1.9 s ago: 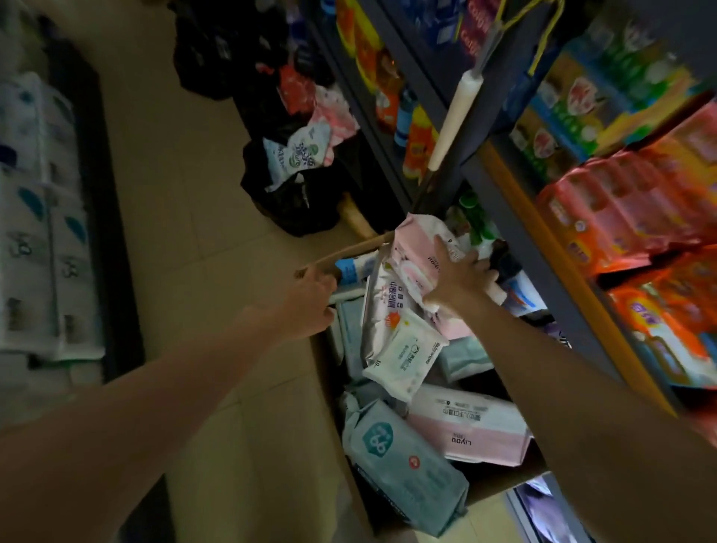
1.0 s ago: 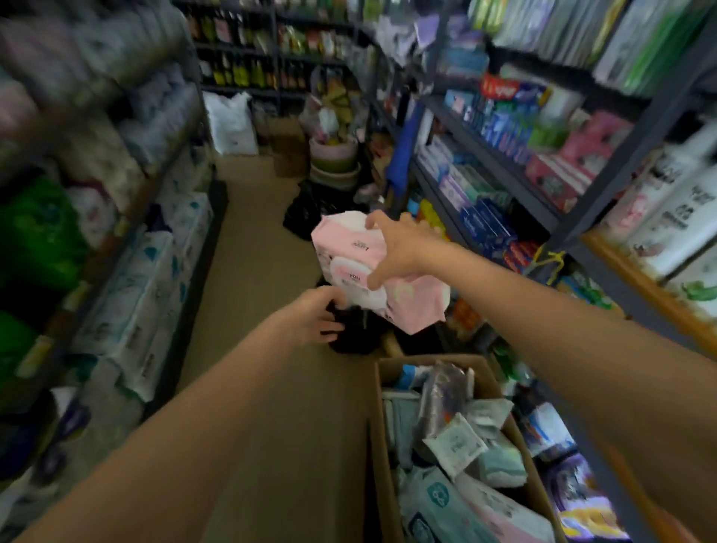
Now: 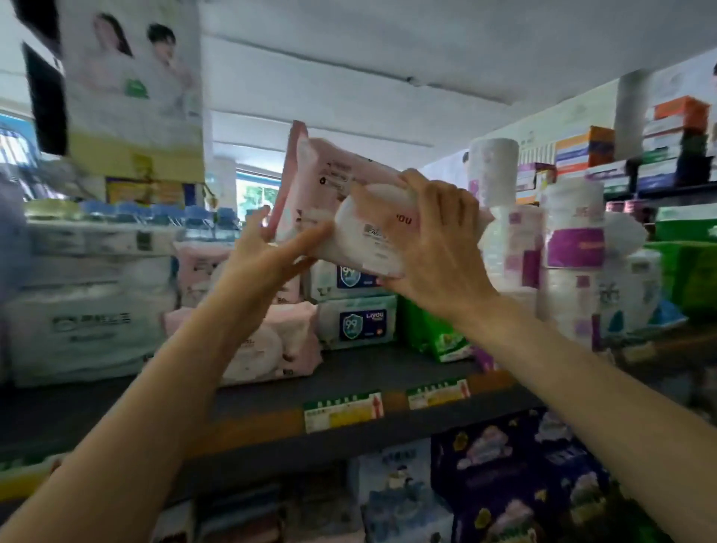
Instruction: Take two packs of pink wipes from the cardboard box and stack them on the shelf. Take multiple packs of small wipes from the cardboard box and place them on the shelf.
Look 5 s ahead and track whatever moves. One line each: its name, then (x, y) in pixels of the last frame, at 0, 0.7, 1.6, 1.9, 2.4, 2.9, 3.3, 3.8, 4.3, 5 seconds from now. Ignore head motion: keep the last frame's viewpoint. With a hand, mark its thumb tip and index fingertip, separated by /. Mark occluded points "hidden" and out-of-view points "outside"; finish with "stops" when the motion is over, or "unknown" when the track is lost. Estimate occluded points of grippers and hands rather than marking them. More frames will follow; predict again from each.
pink Liyou baby wipes pack: (375, 213) (246, 278) (239, 284) hidden hidden hidden hidden hidden hidden hidden
left hand: (334, 226)/(294, 196) (240, 320)/(226, 232) (292, 319)/(307, 271) (658, 477)/(668, 431) unknown
right hand: (378, 266)/(371, 182) (250, 317)/(220, 251) (327, 297)/(335, 254) outside unknown

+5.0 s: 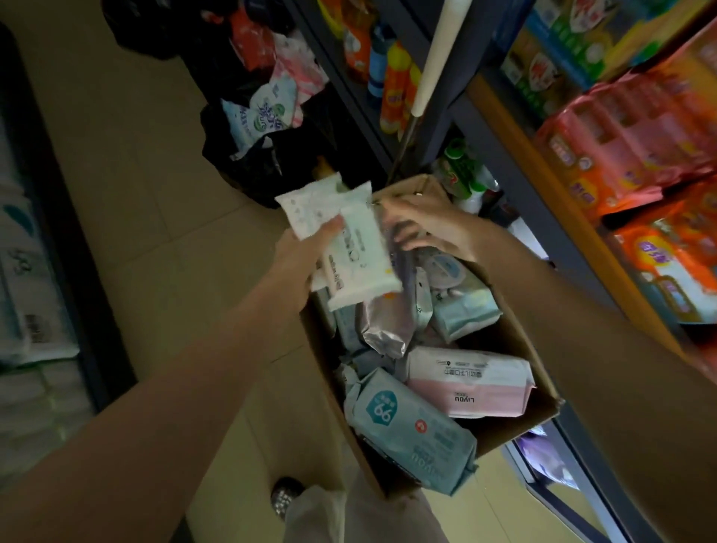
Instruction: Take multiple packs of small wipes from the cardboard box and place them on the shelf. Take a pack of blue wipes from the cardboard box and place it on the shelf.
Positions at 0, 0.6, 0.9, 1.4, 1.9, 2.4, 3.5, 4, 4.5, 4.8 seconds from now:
bunch of small white wipes packs: (345, 243) (313, 274) (190, 215) hidden hidden hidden hidden hidden hidden hidden
left hand: (341, 221)/(336, 224) (311, 254)/(304, 250) (161, 203)/(182, 186) unknown
right hand: (375, 203)/(375, 217) (398, 215)/(408, 213) (229, 122)/(221, 133) unknown

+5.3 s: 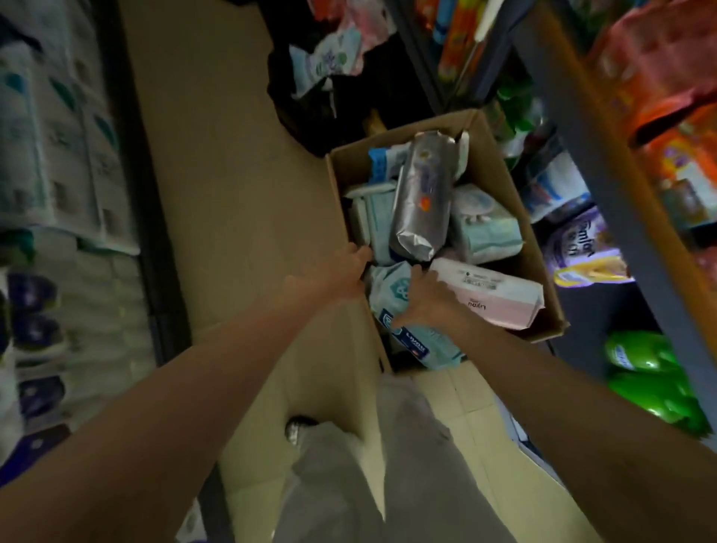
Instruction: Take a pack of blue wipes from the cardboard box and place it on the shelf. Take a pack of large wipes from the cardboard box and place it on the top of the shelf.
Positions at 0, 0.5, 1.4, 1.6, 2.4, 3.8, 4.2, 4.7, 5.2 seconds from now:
blue Liyou 99% wipes pack: (412, 317) (145, 181) hidden hidden hidden hidden hidden hidden hidden
large silver and purple kitchen wipes pack: (425, 196) (425, 196) (425, 196) (425, 196) (425, 196) (425, 196) (424, 196) (406, 203) (85, 29)
left hand: (361, 275)/(366, 249) (126, 161)/(82, 96) unknown
right hand: (390, 327)/(415, 272) (153, 174)/(151, 129) unknown

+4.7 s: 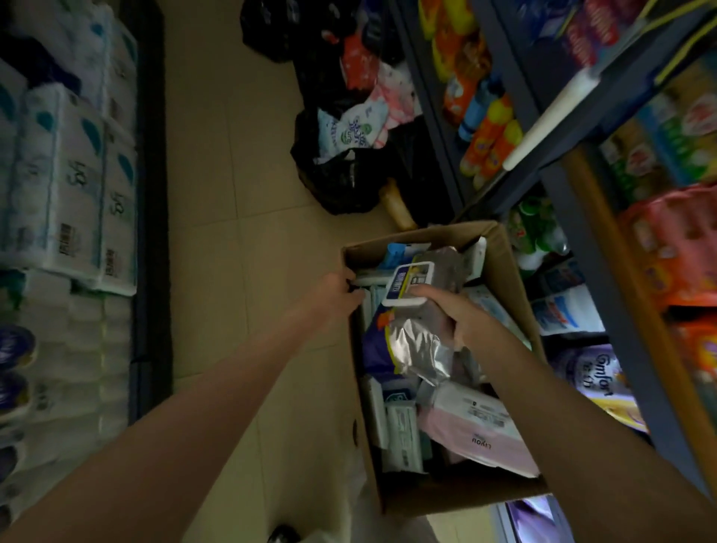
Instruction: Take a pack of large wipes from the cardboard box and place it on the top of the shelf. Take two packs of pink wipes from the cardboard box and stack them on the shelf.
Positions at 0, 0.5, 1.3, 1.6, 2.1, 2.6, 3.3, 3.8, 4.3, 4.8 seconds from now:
large silver and purple kitchen wipes pack: (414, 316) (37, 260) hidden hidden hidden hidden hidden hidden hidden hidden
left hand: (362, 289)/(361, 289) outside/(95, 223) unknown
right hand: (402, 288)/(422, 297) (34, 239)/(66, 145) unknown

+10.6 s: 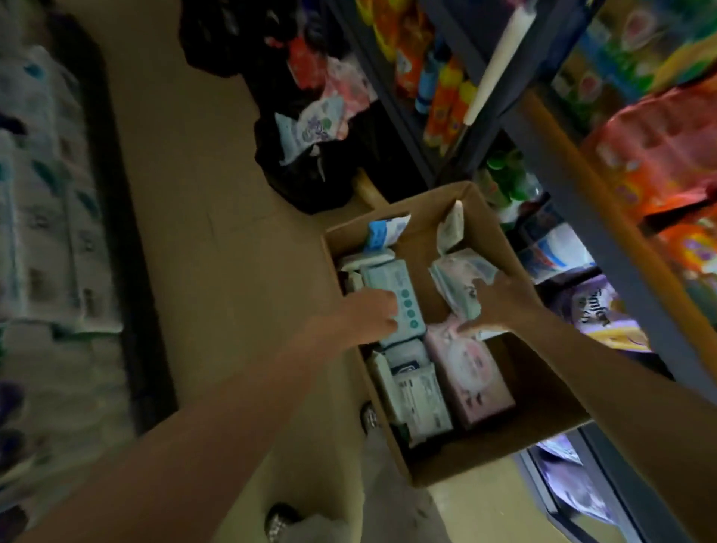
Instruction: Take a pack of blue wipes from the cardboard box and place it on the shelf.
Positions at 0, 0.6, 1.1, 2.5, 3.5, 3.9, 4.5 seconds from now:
left hand: (392, 317)/(389, 308) (394, 306)/(390, 262) unknown
right hand: (448, 331)/(477, 279) (451, 311)/(454, 251) unknown

